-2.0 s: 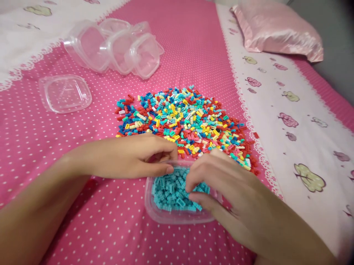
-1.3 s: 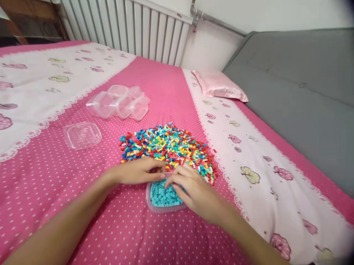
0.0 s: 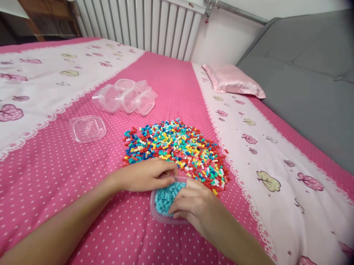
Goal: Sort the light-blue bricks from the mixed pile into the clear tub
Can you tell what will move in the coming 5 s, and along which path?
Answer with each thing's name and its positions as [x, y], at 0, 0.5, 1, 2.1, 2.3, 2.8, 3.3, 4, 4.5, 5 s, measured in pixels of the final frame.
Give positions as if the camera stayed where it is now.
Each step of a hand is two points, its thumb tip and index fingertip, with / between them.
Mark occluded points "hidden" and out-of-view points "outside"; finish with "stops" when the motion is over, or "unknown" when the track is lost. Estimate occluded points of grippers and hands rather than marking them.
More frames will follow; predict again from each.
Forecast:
left hand: [177, 181]/[175, 186] [176, 181]/[174, 186] [177, 181]/[173, 185] [175, 180]/[171, 185] [175, 181]/[169, 185] [175, 181]/[170, 186] [177, 175]/[175, 178] [177, 150]/[180, 151] [186, 151]/[182, 152] [183, 154]/[181, 156]
right hand: [172, 211]/[170, 219] [171, 209]/[168, 216] [205, 197]/[188, 192] [178, 209]/[171, 209] [178, 210]/[173, 210] [177, 211]/[166, 205] [177, 206]/[166, 202] [194, 189]/[180, 182] [212, 180]/[199, 176] [210, 183]/[197, 177]

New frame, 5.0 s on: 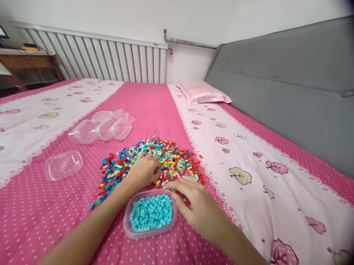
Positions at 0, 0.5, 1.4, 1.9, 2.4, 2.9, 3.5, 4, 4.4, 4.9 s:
light-blue brick: hidden [165, 187] [158, 189] [159, 192] [158, 192] [161, 199] [161, 201] stops
left hand: [160, 171]/[159, 173] [168, 193]/[164, 192] [162, 196]/[165, 192] [162, 198]/[163, 196] [161, 198]/[165, 196] [162, 204]/[168, 206] [161, 217]/[165, 202] [162, 199]/[164, 197] [161, 200]/[166, 197] [161, 195]/[165, 196]
right hand: [173, 194]/[160, 191] [171, 194]/[165, 187] [158, 216]/[157, 222] [160, 223]/[161, 233] [163, 220]/[158, 232] [168, 199]/[161, 194] [167, 214]/[160, 218] [171, 220]/[162, 227] [167, 221]/[165, 227] [169, 219]/[165, 230]

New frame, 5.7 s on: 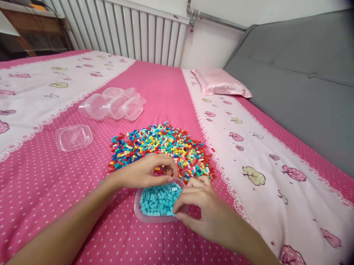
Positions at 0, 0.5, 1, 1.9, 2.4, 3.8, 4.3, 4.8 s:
left hand: [171, 181]/[177, 181] [172, 180]/[177, 181] [174, 180]/[177, 180] [154, 145]/[155, 146] [158, 148]/[162, 152] [159, 157]/[161, 150] [158, 158]/[159, 156] [161, 155]/[158, 158]
right hand: [175, 215]/[174, 218] [178, 208]/[179, 215] [179, 207]/[178, 217] [180, 209]/[180, 220] [181, 194]/[179, 201] [162, 151]/[163, 151] [171, 147]/[171, 148] [167, 151]/[166, 152]

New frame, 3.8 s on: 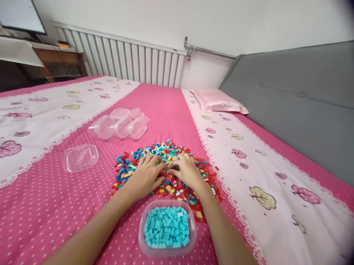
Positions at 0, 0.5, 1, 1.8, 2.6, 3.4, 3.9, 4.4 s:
left hand: [164, 175]/[167, 168] [164, 176]/[165, 175] [167, 173]/[164, 177] [165, 162]/[165, 163] [167, 169]/[167, 169] [165, 171]/[167, 172] [170, 170]/[172, 167] [172, 169]/[174, 167]
right hand: [168, 169]/[169, 168] [177, 165]/[176, 166] [173, 169]/[172, 170] [176, 159]/[173, 158] [179, 159]/[175, 155] [181, 158]/[178, 154] [177, 166]/[179, 165] [172, 169]/[170, 175]

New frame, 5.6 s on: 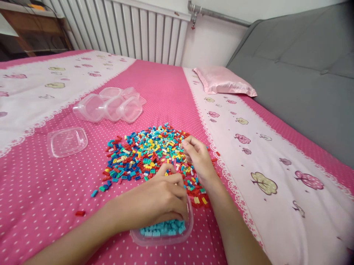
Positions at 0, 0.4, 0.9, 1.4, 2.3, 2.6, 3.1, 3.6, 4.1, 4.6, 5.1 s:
left hand: [188, 218]/[185, 226] [190, 220]/[182, 223] [186, 218]/[180, 225] [169, 159]/[176, 153] [185, 193]/[185, 195] [189, 212]/[186, 217] [188, 208]/[182, 216] [185, 205]/[177, 211] [179, 215]/[178, 206] [177, 213]/[177, 201] [175, 211]/[176, 199]
right hand: [181, 140]/[185, 150] [180, 140]/[184, 150] [180, 141]/[184, 150] [170, 154]/[167, 160] [190, 138]/[181, 139] [190, 137]/[183, 142] [189, 138]/[183, 144] [189, 139]/[183, 145] [188, 139]/[183, 145] [188, 140]/[182, 144] [187, 143]/[181, 146]

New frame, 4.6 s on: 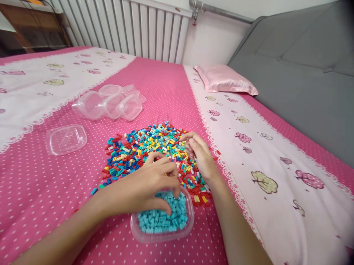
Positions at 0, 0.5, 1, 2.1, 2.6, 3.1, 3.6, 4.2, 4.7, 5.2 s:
light-blue brick: hidden hidden [172, 154] [182, 190] hidden hidden hidden hidden hidden hidden
left hand: [176, 211]/[177, 200] [175, 210]/[175, 198] [169, 158]/[177, 151] [185, 190]/[181, 187] [183, 200]/[181, 200] [182, 199]/[176, 204] [144, 136]/[141, 140] [118, 128]/[122, 128] [131, 139]/[132, 141] [127, 136]/[127, 139]
right hand: [188, 138]/[182, 143] [187, 141]/[181, 144] [169, 159]/[173, 146] [185, 148]/[175, 147] [182, 149]/[172, 150] [183, 148]/[172, 150] [207, 133]/[197, 141] [211, 137]/[202, 145] [207, 138]/[199, 146] [207, 138]/[199, 146]

